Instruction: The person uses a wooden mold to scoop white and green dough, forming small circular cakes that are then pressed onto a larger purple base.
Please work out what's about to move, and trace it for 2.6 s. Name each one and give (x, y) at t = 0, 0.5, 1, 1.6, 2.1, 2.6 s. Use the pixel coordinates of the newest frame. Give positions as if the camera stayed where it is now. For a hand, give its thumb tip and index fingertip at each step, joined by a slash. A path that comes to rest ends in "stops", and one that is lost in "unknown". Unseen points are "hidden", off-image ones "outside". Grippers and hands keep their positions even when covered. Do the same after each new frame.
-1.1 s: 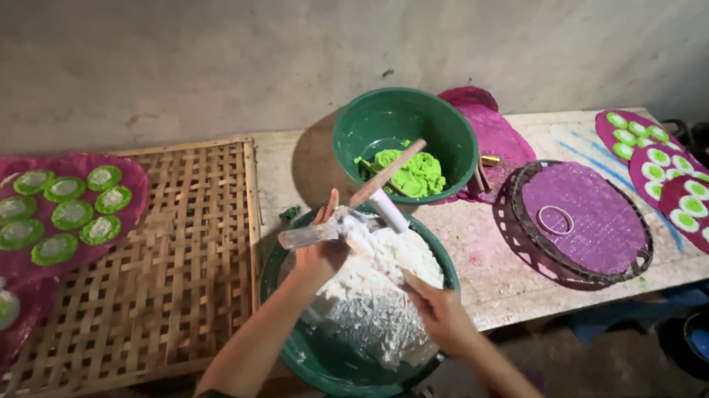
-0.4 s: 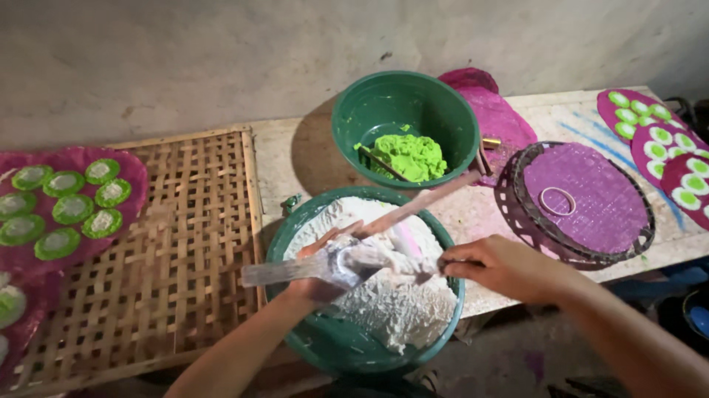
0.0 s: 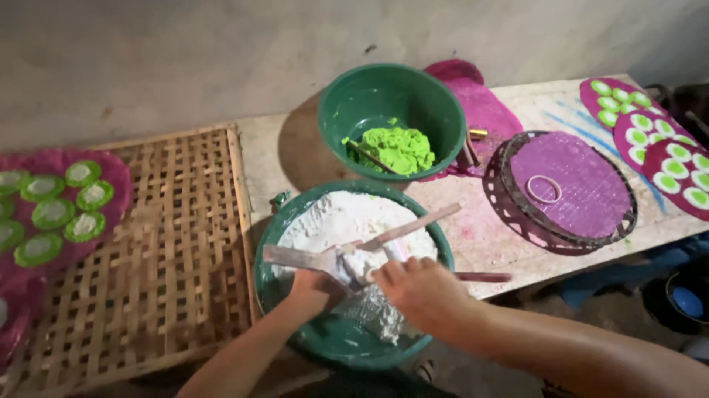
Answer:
wooden lever dough press: (349, 261) (348, 259) (347, 256) (332, 255) (325, 220) (338, 214)
wooden-handled dough spatula: (432, 275) (422, 275) (439, 265) (438, 283) (386, 282) (395, 281)
left hand: (351, 268)/(358, 244) (348, 265)/(361, 237) (353, 266)/(355, 246) (342, 259)/(340, 225) (327, 224)/(327, 198) (331, 208)/(327, 172)

